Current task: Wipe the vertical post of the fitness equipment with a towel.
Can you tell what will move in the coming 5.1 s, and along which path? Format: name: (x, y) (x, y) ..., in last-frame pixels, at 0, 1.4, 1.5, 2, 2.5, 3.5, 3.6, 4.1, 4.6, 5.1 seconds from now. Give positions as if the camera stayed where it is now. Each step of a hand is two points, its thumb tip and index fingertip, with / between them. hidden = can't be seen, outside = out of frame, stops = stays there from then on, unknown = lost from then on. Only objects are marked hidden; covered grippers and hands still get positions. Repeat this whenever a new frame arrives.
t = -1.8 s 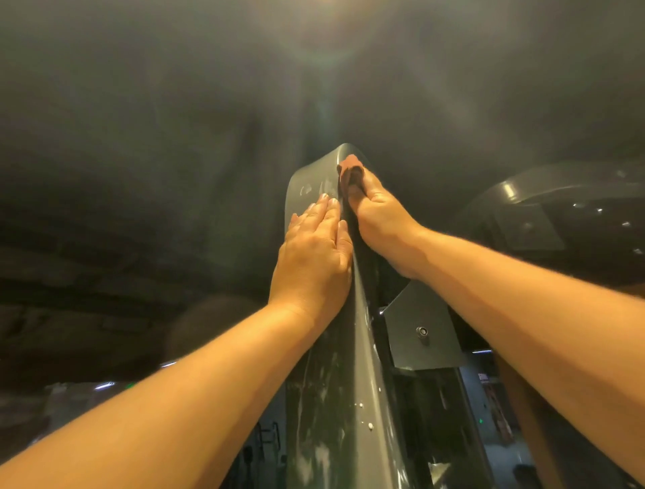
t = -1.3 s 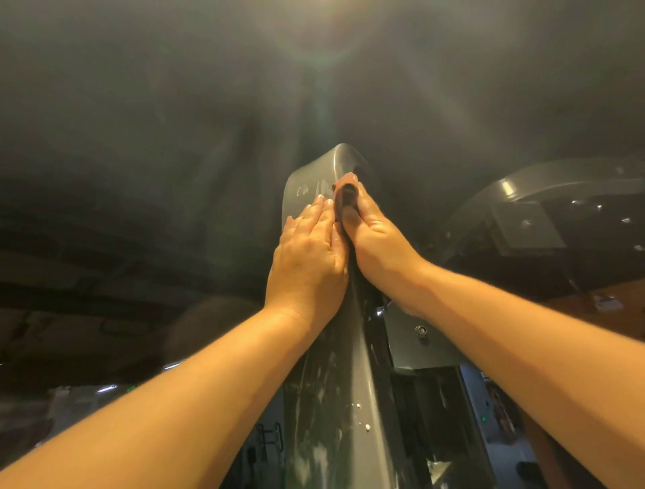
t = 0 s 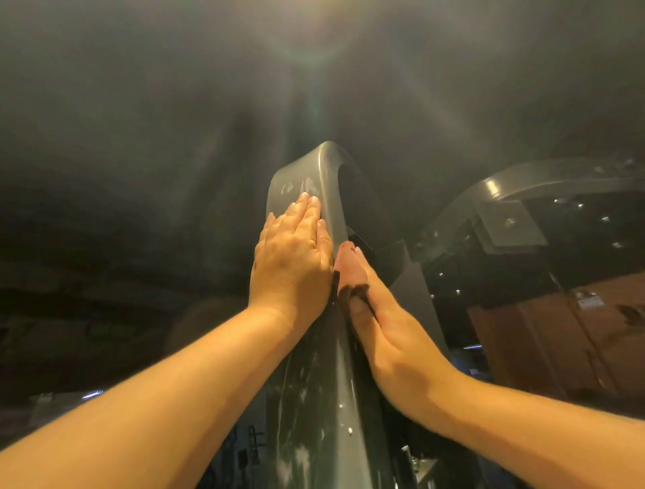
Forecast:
reddish-brown towel: (349, 272) (309, 218) (306, 209) (300, 197) (298, 192) (296, 196) (286, 182) (285, 185) (295, 185) (302, 219)
left hand: (324, 222)/(316, 193) (286, 235)/(279, 210) (286, 221)/(282, 199) (299, 214)/(285, 187) (308, 206)/(291, 176) (290, 205)/(303, 177) (283, 188)/(281, 168) (288, 190)/(277, 168) (294, 193)/(297, 167) (298, 226)/(304, 201)
right hand: (345, 297)/(347, 244) (294, 248)/(308, 194) (288, 235)/(308, 184) (312, 207)/(317, 179) (326, 206)/(328, 183) (322, 214)/(321, 190) (323, 212)/(324, 189) (321, 215)/(319, 190) (327, 217)/(324, 192) (324, 226)/(325, 200)

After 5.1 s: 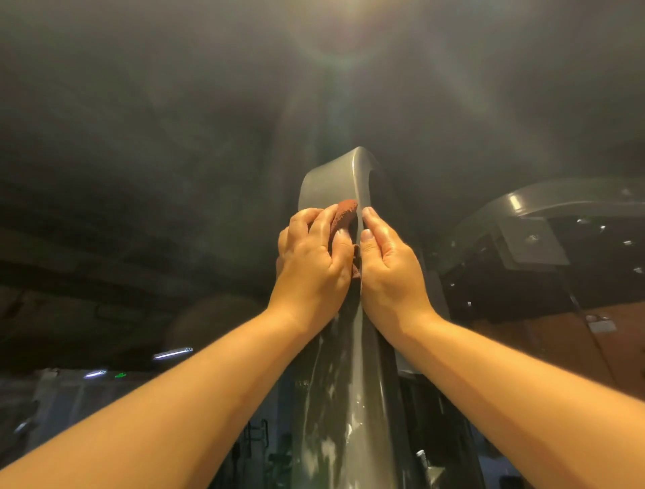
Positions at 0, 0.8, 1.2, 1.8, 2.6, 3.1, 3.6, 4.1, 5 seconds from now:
reddish-brown towel: (343, 220) (349, 240) (351, 255) (323, 241) (321, 252) (328, 258) (351, 272) (331, 253) (316, 286)
left hand: (339, 227)/(345, 203) (355, 256)/(351, 220) (356, 277)/(352, 236) (321, 249)/(314, 222) (319, 266)/(310, 232) (330, 268)/(316, 234) (350, 291)/(343, 248) (331, 263)/(317, 232) (320, 294)/(305, 259)
right hand: (365, 229)/(366, 203) (367, 243)/(368, 216) (368, 248)/(368, 220) (362, 252)/(365, 225) (360, 261)/(365, 233) (360, 266)/(363, 235) (368, 266)/(369, 235) (368, 275)/(373, 237) (370, 278)/(373, 240)

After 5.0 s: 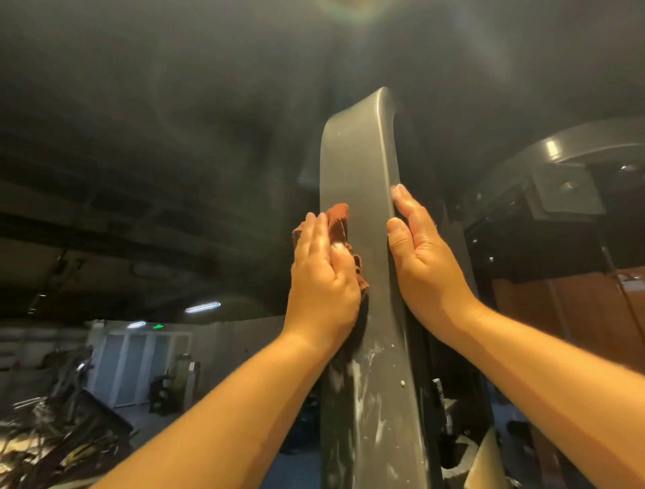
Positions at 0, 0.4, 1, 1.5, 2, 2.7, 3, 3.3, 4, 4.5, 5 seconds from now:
reddish-brown towel: (336, 231) (349, 248) (342, 228) (337, 234) (360, 207) (392, 196) (409, 205) (406, 194) (382, 119) (377, 98) (380, 119)
left hand: (339, 238)/(325, 206) (346, 261)/(332, 219) (352, 236)/(327, 204) (331, 223)/(327, 194) (366, 214)/(345, 188) (381, 176)/(367, 148) (389, 171)/(397, 145) (380, 174)/(379, 151) (382, 179)/(370, 141) (373, 179)/(369, 147) (371, 178)/(369, 143)
right hand: (389, 222)/(393, 186) (391, 222)/(396, 187) (388, 223)/(392, 186) (389, 225)/(395, 188) (397, 217)/(399, 183) (412, 185)/(404, 168) (399, 191)/(397, 190) (398, 207)/(394, 175) (387, 127)/(388, 100) (381, 100)/(372, 95) (390, 135)/(375, 112)

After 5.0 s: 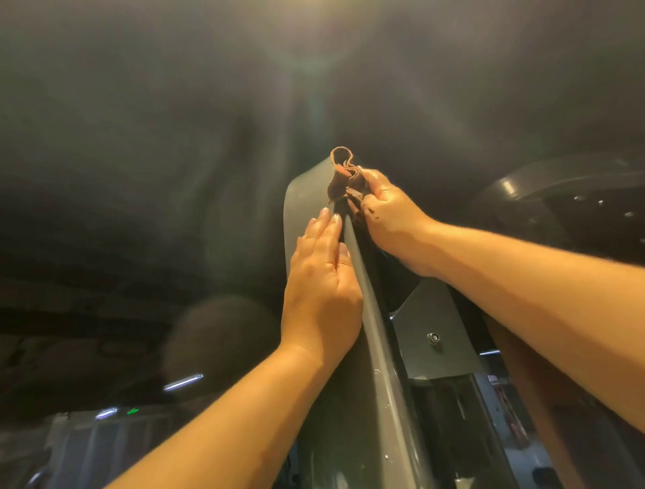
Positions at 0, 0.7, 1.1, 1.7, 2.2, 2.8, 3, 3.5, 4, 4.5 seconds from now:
reddish-brown towel: (346, 179) (400, 340) (425, 389) (423, 381) (405, 343) (395, 312) (341, 318) (342, 325) (343, 266) (342, 218)
left hand: (344, 241)/(337, 205) (378, 313)/(377, 258) (382, 316)/(375, 267) (383, 318)/(372, 267) (379, 347)/(369, 295) (344, 408)/(313, 332) (346, 325)/(360, 298) (390, 348)/(339, 292) (351, 289)/(330, 242) (343, 230)/(326, 200)
right hand: (358, 194)/(340, 173) (428, 387)/(400, 316) (436, 441)/(419, 343) (437, 409)/(413, 334) (412, 361)/(395, 306) (369, 388)/(357, 316) (357, 341)/(323, 302) (371, 270)/(367, 230) (377, 278)/(375, 236) (374, 278)/(376, 235)

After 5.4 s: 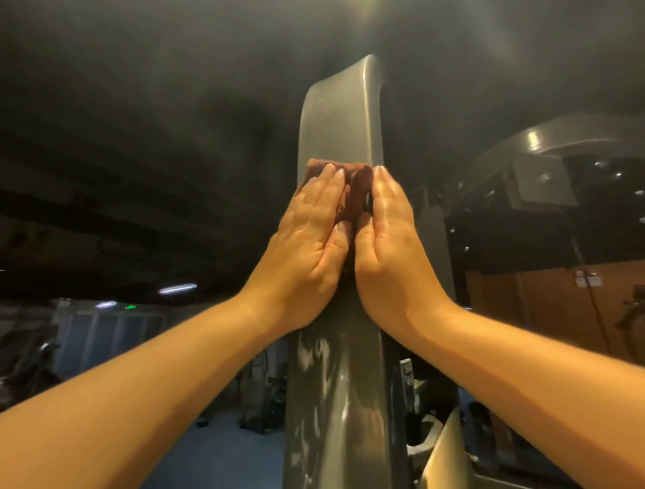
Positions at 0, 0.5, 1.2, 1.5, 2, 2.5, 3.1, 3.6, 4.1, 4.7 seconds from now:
reddish-brown towel: (348, 188) (338, 269) (343, 300) (337, 287) (342, 280) (342, 268) (376, 288) (398, 264) (377, 241) (372, 252)
left hand: (343, 221)/(337, 166) (337, 317)/(327, 249) (373, 344)/(333, 271) (352, 308)/(319, 246) (348, 316)/(333, 246) (364, 300)/(325, 238) (376, 340)/(372, 260) (365, 302)/(385, 242) (354, 249)/(358, 204) (353, 261)/(361, 213)
right hand: (359, 215)/(375, 166) (354, 254)/(374, 195) (372, 259)/(382, 208) (370, 263)/(380, 212) (373, 272)/(386, 218) (375, 288)/(388, 228) (393, 311)/(388, 249) (411, 268)/(405, 258) (386, 247)/(393, 203) (377, 284)/(387, 229)

